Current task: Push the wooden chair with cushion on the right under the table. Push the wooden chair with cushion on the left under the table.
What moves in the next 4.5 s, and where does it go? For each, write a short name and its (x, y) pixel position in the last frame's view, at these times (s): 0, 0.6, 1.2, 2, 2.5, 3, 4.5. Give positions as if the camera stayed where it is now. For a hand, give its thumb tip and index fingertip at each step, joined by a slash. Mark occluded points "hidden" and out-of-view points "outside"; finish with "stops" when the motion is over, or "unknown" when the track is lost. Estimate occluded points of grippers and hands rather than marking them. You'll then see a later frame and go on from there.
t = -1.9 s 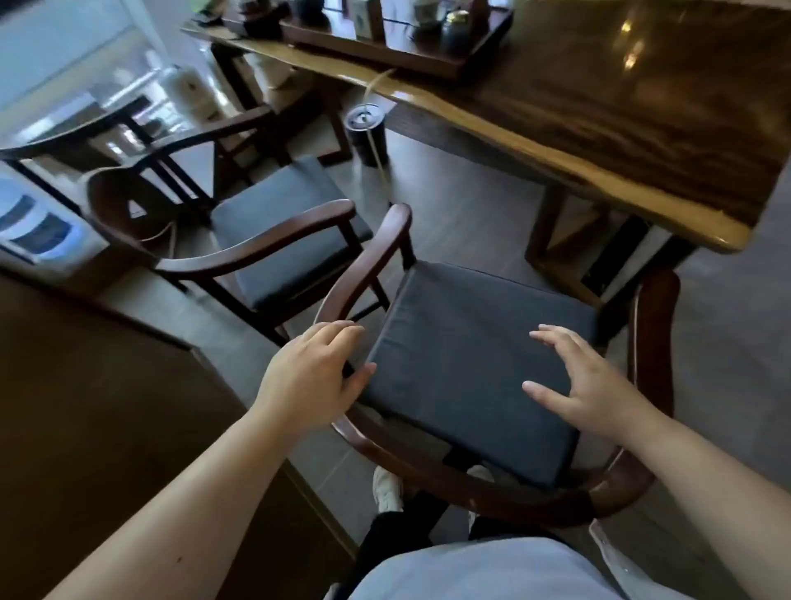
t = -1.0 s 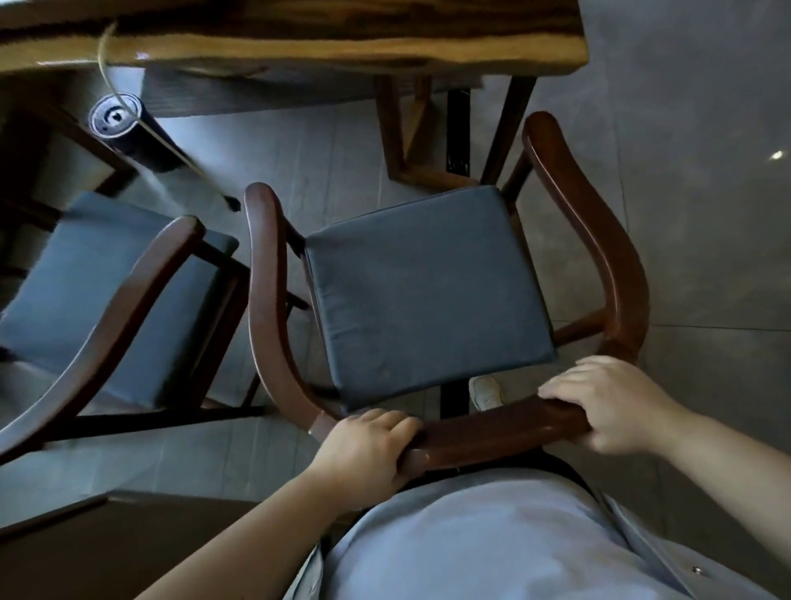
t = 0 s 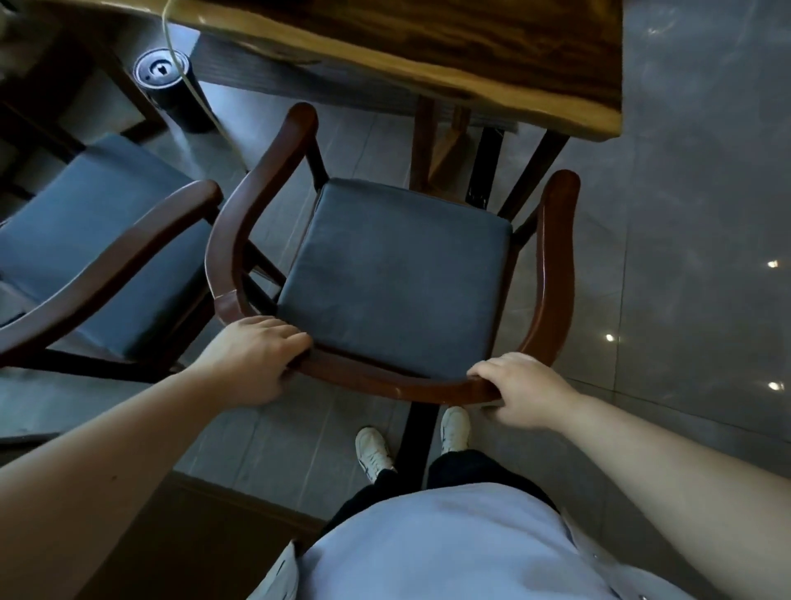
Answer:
wooden armchair with blue cushion: (398, 278) (412, 276) (419, 273) (406, 249) (403, 247) (414, 248) (392, 220)
wooden armchair with blue cushion: (105, 245) (105, 245) (105, 245) (105, 245) (105, 245) (105, 245) (49, 234)
left hand: (284, 374)/(305, 350) (409, 379)/(405, 368) (414, 372)/(408, 349) (320, 306)/(325, 298) (324, 299)/(329, 286) (370, 311)/(366, 297) outside
right hand: (480, 410)/(465, 378) (543, 378)/(535, 365) (558, 366)/(540, 346) (422, 338)/(430, 329) (501, 336)/(491, 325) (534, 333)/(529, 320) (122, 329)/(102, 301)

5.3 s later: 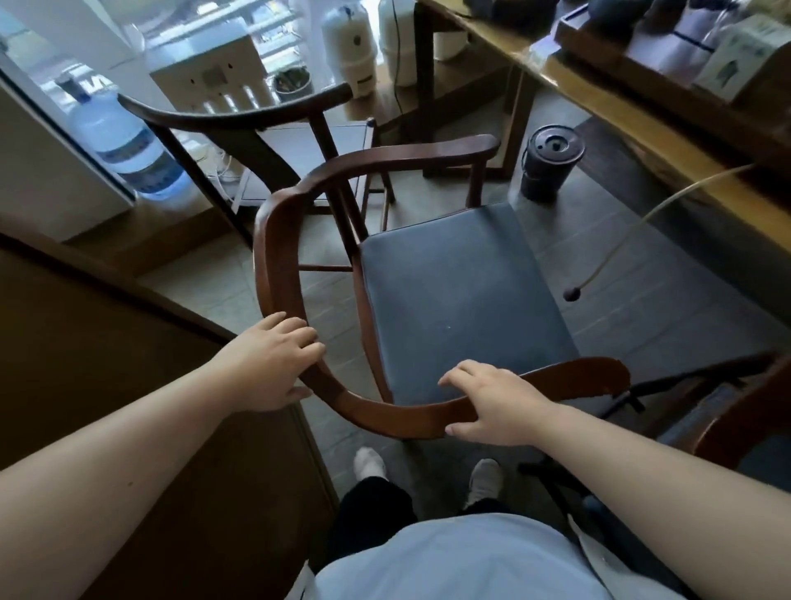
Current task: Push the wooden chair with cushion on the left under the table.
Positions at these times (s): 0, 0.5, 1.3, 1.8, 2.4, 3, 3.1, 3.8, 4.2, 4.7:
wooden armchair with blue cushion: (460, 303) (448, 299) (486, 305) (507, 306) (506, 297) (503, 301) (505, 302) (520, 283) (537, 282) (537, 286)
left hand: (315, 397)/(328, 354) (268, 347)/(304, 322) (364, 363)/(366, 359) (427, 390)/(433, 383) (400, 275)/(406, 275) (353, 303)/(372, 301) (354, 298)/(365, 298) (361, 245)/(380, 234) (410, 276)/(417, 261) (418, 283)/(432, 269)
right hand: (441, 424)/(437, 379) (357, 409)/(382, 383) (482, 424)/(523, 427) (555, 396)/(587, 419) (478, 350)/(478, 349) (428, 419)/(444, 389) (428, 424)/(444, 390) (422, 337)/(439, 319) (497, 366)/(510, 348) (514, 383)/(513, 368)

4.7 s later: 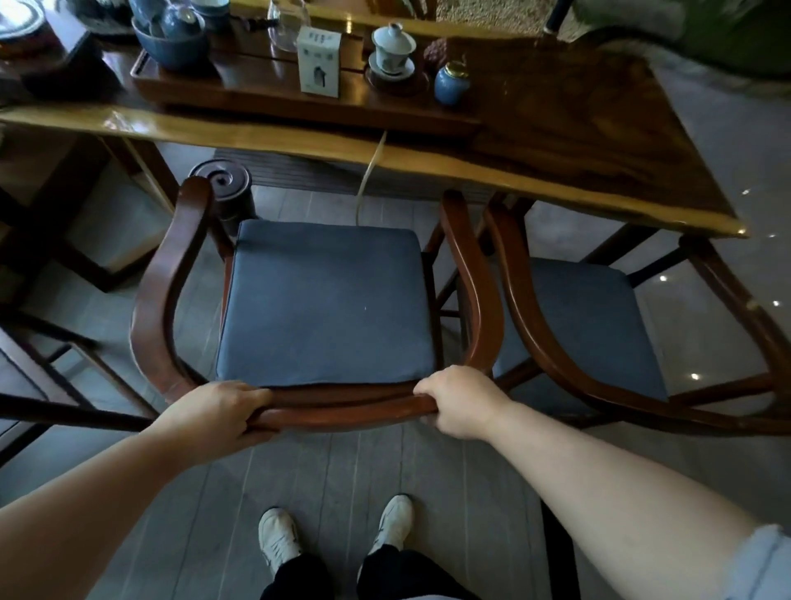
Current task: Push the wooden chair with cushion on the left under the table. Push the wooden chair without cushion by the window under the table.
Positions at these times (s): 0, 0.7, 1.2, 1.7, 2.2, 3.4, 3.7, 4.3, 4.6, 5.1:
wooden armchair with blue cushion: (328, 303) (341, 308) (309, 310) stops
wooden chair without cushion: (25, 384) (25, 384) (25, 384) (25, 384) (25, 384) outside outside outside outside outside
left hand: (276, 431)/(274, 404) (287, 445)/(275, 422) (249, 441)/(231, 391) (40, 422)/(5, 369) outside outside outside outside outside outside
right hand: (432, 414)/(417, 402) (430, 435)/(421, 408) (330, 455)/(328, 379) (176, 390)/(156, 320) (39, 388)/outside outside outside outside outside outside/(0, 359)

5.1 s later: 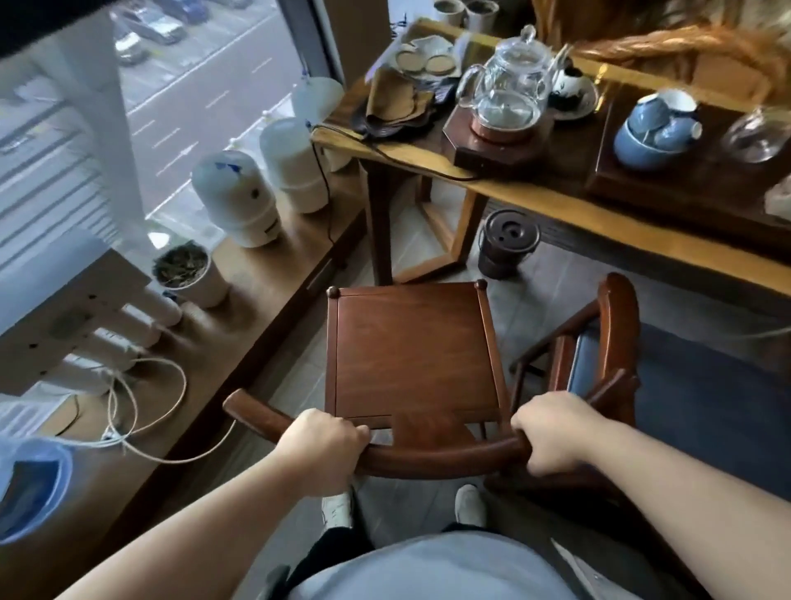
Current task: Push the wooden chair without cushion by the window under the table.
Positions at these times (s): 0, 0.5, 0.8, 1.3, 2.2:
wooden chair without cushion: (414, 353) (403, 361) (430, 350) (447, 328) (429, 340)
left hand: (348, 458)/(352, 448) (307, 433)/(317, 424) (325, 394)/(337, 388) (352, 367)/(356, 359) (362, 397)/(362, 360)
right hand: (528, 464)/(529, 445) (478, 502)/(485, 489) (467, 483)/(480, 466) (490, 446)/(503, 435) (459, 455)/(492, 412)

